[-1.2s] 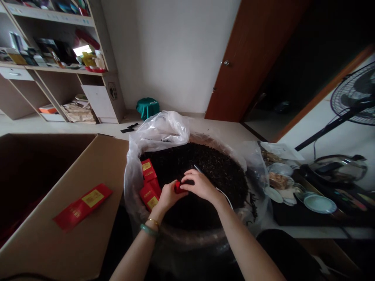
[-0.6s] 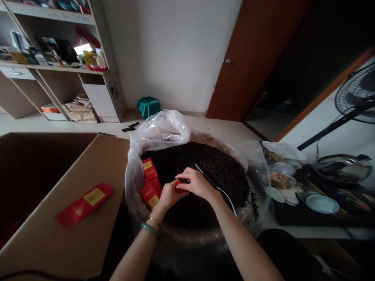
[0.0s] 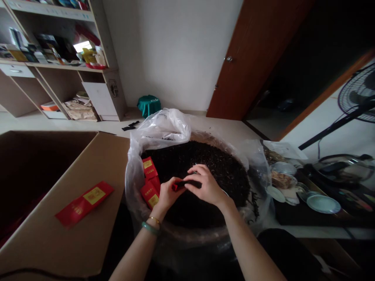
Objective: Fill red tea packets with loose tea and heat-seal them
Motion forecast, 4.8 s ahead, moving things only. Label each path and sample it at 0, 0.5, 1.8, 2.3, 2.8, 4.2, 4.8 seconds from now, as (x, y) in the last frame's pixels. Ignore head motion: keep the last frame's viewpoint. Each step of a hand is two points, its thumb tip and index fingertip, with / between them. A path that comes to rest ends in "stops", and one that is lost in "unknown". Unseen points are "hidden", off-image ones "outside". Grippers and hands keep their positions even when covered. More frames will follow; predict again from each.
red tea packet with yellow label: (177, 187) (183, 193) (176, 187) (179, 184) (181, 184) (183, 196) (180, 191)
right hand: (186, 183)/(184, 180) (183, 179)/(185, 182) (196, 180)/(194, 174) (190, 198)/(184, 193) (190, 177)/(190, 174) (188, 186)/(177, 183) (182, 188)/(174, 185)

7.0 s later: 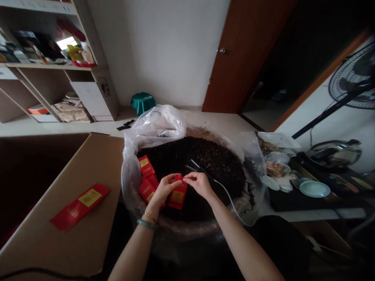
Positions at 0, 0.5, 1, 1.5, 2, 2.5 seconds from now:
black handheld heat sealer with white cord: (199, 170) (196, 170) (192, 171) (184, 178) (180, 179) (184, 176)
right hand: (182, 179)/(182, 179) (197, 176)/(198, 164) (194, 178)/(191, 167) (188, 182)/(184, 176) (182, 182)/(178, 177) (183, 181)/(181, 173)

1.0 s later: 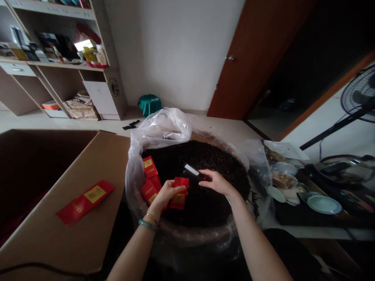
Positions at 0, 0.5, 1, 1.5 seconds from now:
black handheld heat sealer with white cord: (197, 175) (189, 182) (186, 182) (189, 180)
left hand: (188, 187)/(188, 186) (188, 188)/(187, 182) (184, 181)/(182, 179) (189, 189)/(185, 182)
right hand: (198, 183)/(196, 171) (192, 187)/(188, 180) (185, 186)/(182, 180) (187, 185)/(185, 176)

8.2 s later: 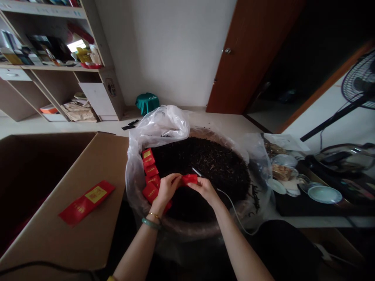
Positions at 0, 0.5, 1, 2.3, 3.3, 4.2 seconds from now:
red tea packet with yellow label: (187, 180) (186, 180) (188, 178) (185, 180) (178, 172) (179, 174)
left hand: (180, 177)/(182, 177) (174, 171)/(178, 173) (185, 186)/(187, 170) (182, 185)/(184, 175) (177, 177)/(174, 168) (180, 181)/(177, 170)
right hand: (188, 183)/(185, 179) (188, 183)/(182, 177) (195, 174)/(183, 176) (189, 169)/(184, 185) (186, 207)/(176, 190) (189, 168)/(187, 162)

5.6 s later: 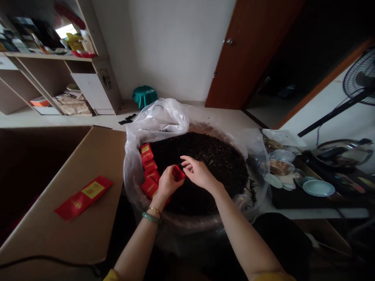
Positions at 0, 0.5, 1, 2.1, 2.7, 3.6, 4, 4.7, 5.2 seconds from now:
red tea packet with yellow label: (178, 174) (177, 174) (180, 175) (181, 176) (179, 177) (184, 171) (183, 175) (183, 179) (183, 184)
left hand: (181, 178)/(177, 167) (180, 177)/(176, 165) (179, 179)/(180, 164) (183, 179)/(183, 169) (184, 180)/(180, 170) (185, 181)/(181, 168) (187, 183)/(184, 173) (190, 182)/(186, 179) (185, 175)/(187, 177)
right hand: (183, 171)/(177, 158) (185, 171)/(182, 156) (181, 175)/(180, 162) (187, 171)/(181, 164) (182, 173)/(181, 176) (190, 166)/(189, 172) (187, 172)/(185, 173) (188, 178)/(188, 181) (185, 171)/(187, 171)

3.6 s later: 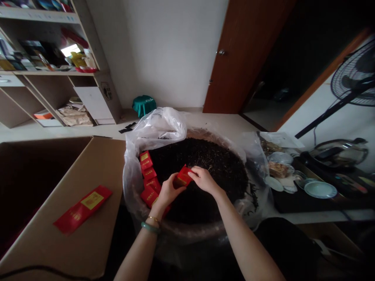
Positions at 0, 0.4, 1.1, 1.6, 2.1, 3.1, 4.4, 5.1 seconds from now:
red tea packet with yellow label: (183, 177) (182, 182) (183, 186) (183, 191) (178, 190) stops
black handheld heat sealer with white cord: (204, 180) (204, 180) (204, 180) (204, 180) (195, 175) (186, 180) stops
left hand: (185, 188)/(180, 175) (187, 190)/(183, 180) (189, 189)/(185, 185) (184, 181)/(186, 184) (187, 186)/(186, 183) (189, 190)/(187, 186) (181, 179)/(181, 175) (186, 185)/(182, 171)
right hand: (189, 173)/(188, 178) (186, 178)/(184, 179) (187, 184)/(188, 187) (184, 177)/(187, 177) (196, 181)/(196, 171) (190, 187)/(186, 178) (191, 184)/(186, 177) (185, 184)/(183, 176)

